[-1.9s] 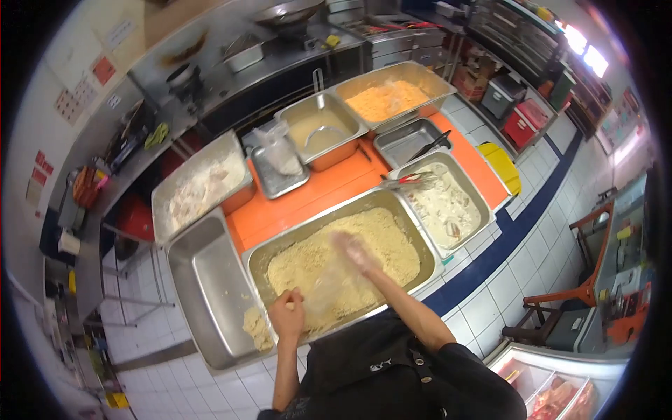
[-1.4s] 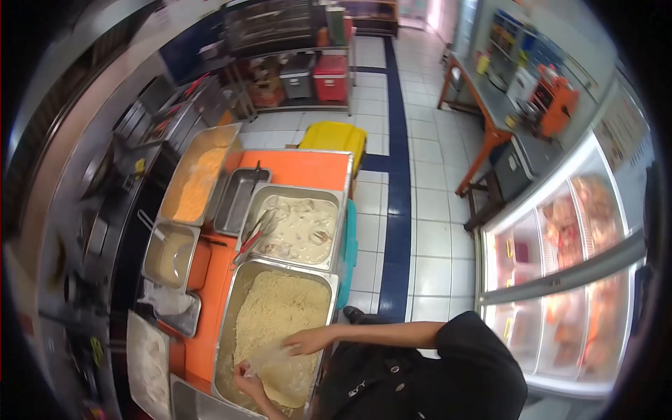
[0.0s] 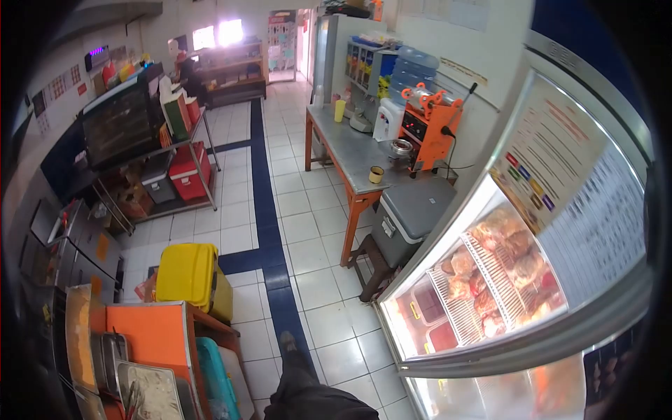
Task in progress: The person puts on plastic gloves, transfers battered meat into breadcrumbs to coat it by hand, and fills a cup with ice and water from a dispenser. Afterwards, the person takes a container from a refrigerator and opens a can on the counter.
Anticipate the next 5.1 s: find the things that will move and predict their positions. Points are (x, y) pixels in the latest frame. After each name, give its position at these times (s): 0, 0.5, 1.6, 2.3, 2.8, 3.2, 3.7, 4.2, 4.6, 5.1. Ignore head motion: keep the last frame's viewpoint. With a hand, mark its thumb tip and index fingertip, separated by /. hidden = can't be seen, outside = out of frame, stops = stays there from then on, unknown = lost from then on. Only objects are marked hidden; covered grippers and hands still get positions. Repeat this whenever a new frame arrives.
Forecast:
yellow plastic cup: (339, 110) (339, 110) (339, 110) (340, 109) (340, 112) (348, 131) (361, 146) (360, 148) (356, 151) (352, 153)
grey cooler lid: (420, 205) (420, 205) (420, 205) (420, 205) (420, 205) (420, 205) (427, 197) (464, 198) (468, 233) (468, 233)
metal ice scoop: hidden hidden hidden hidden hidden hidden hidden (417, 167) (417, 232) (432, 211)
left hand: (255, 419)/outside (256, 270)/(253, 268) (303, 145)/(302, 148) (341, 106)/(340, 103) (342, 112)/(342, 111) (348, 130)/(350, 129) (364, 148)/(364, 146) (364, 149)/(364, 148) (364, 154)/(360, 153) (362, 157)/(355, 154)
right hand: (387, 407)/(382, 409) (359, 278)/(358, 283) (371, 212)/(374, 215) (330, 175)/(328, 180) (330, 182)/(327, 187) (381, 170)/(383, 171) (397, 181)/(404, 176) (452, 174)/(455, 170) (413, 233)/(405, 242) (431, 219)/(438, 217)

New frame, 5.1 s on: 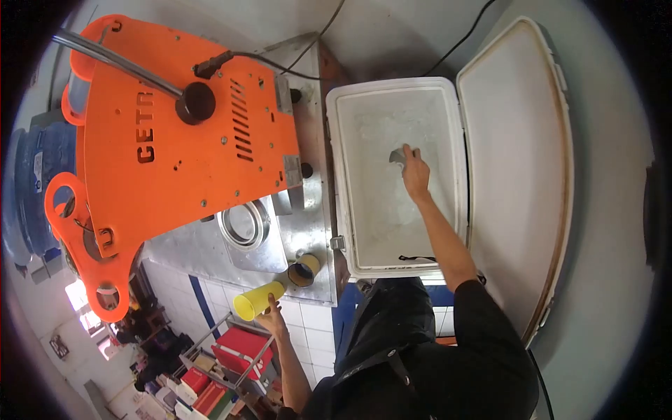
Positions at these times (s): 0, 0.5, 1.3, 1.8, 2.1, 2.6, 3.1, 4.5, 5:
yellow plastic cup: (258, 300) (258, 292) (259, 291) (260, 291) (261, 290) (261, 289) (255, 300) (414, 209) (331, 281)
metal ice scoop: (399, 157) (385, 163) (400, 172) (398, 213) (395, 191) (397, 194) (403, 213) (471, 152) (422, 181)
left hand: (269, 295)/(260, 295) (269, 286)/(262, 286) (272, 285)/(265, 284) (273, 285)/(264, 284) (273, 283)/(265, 283) (273, 285)/(266, 284) (266, 296)/(258, 295) (417, 261)/(402, 229) (341, 349)/(307, 325)
right hand: (412, 164)/(412, 145) (394, 163)/(385, 149) (407, 170)/(399, 157) (404, 210)/(393, 201) (405, 185)/(401, 177) (405, 196)/(393, 184) (408, 212)/(403, 209) (522, 273)/(530, 252) (422, 244)/(441, 218)

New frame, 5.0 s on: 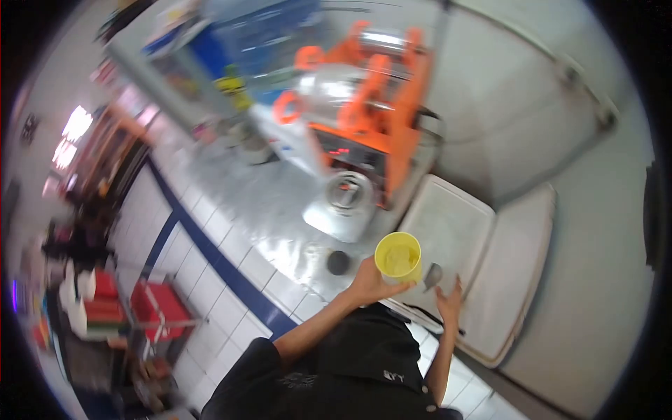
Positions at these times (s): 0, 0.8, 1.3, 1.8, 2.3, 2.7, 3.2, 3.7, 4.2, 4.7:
yellow plastic cup: (398, 257) (309, 165) (298, 168) (303, 166) (297, 166) stops
grey cooler lid: (509, 275) (481, 255) (427, 255) (431, 263) stops
left hand: (410, 282)/(403, 252) (298, 173)/(283, 156) (283, 149)/(284, 142) (287, 157)/(283, 142) (260, 169)/(262, 156) (192, 320)/(193, 323) (215, 297)/(217, 297) (202, 267)/(205, 267) (223, 303)/(224, 305) (212, 261)/(215, 261)
right hand: (439, 287)/(458, 276) (454, 297)/(470, 278) (379, 276)/(386, 267) (272, 187)/(277, 179) (282, 154)/(289, 151) (282, 149)/(289, 146) (288, 156)/(293, 147) (289, 157)/(297, 147) stops

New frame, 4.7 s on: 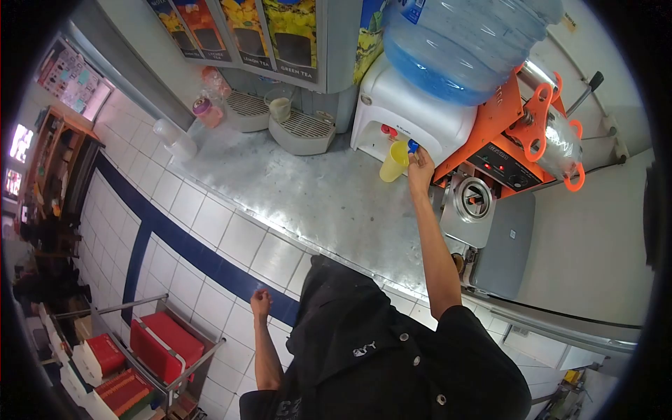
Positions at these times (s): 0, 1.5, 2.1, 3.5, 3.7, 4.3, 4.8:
left hand: (265, 291)/(267, 289) (266, 303)/(268, 301) (269, 302)/(271, 301) (426, 394)/(426, 390) (429, 407)/(428, 405) (450, 383)/(450, 378) (448, 394)/(447, 390)
right hand: (411, 152)/(416, 143) (411, 153)/(417, 142) (391, 165)/(419, 150) unknown

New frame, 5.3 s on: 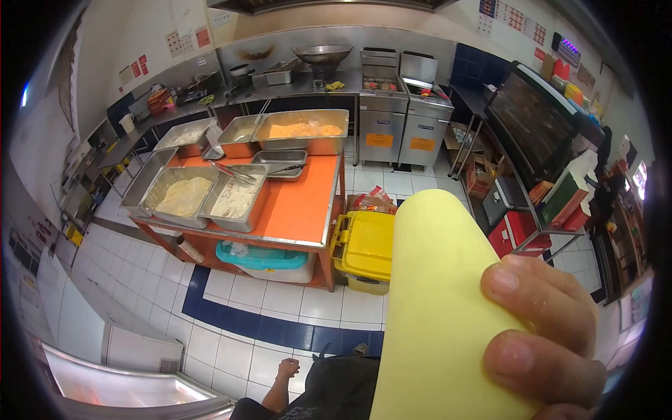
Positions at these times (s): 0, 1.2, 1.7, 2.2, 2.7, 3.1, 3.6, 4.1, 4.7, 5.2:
yellow plastic cup: (446, 310) hidden hidden hidden outside outside stops
glass fridge door with chicken poster: hidden hidden hidden hidden hidden hidden (87, 395) (70, 383) hidden (40, 293)
left hand: (298, 360)/(298, 363) (434, 368)/(431, 367) (459, 367)/(456, 366) (528, 383)/(525, 383) (506, 371)/(503, 369) (455, 413)/(454, 410) (239, 419)/(232, 417) (96, 401)/(97, 405) (46, 294)/(46, 296) unknown

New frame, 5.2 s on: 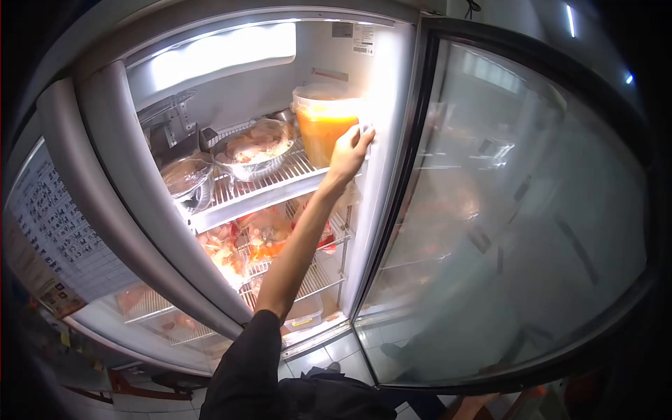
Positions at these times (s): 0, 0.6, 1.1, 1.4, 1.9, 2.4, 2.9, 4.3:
glass fridge door with chicken poster: (504, 210) (521, 209) (447, 264) (270, 294) (279, 268) (345, 250) hidden hidden
clear pitcher of eggs: (327, 124) (335, 115) (218, 322) (156, 411) outside (260, 383) (536, 307) hidden
left hand: (374, 130)/(371, 120) (364, 94)/(373, 124) outside outside outside outside (557, 330)/(548, 345) unknown
right hand: (506, 376)/(500, 364) (501, 368)/(493, 359) (403, 418)/(394, 402) (229, 363)/(231, 349) (185, 325)/(209, 298) (327, 373)/(322, 361) (601, 295)/(580, 296) unknown

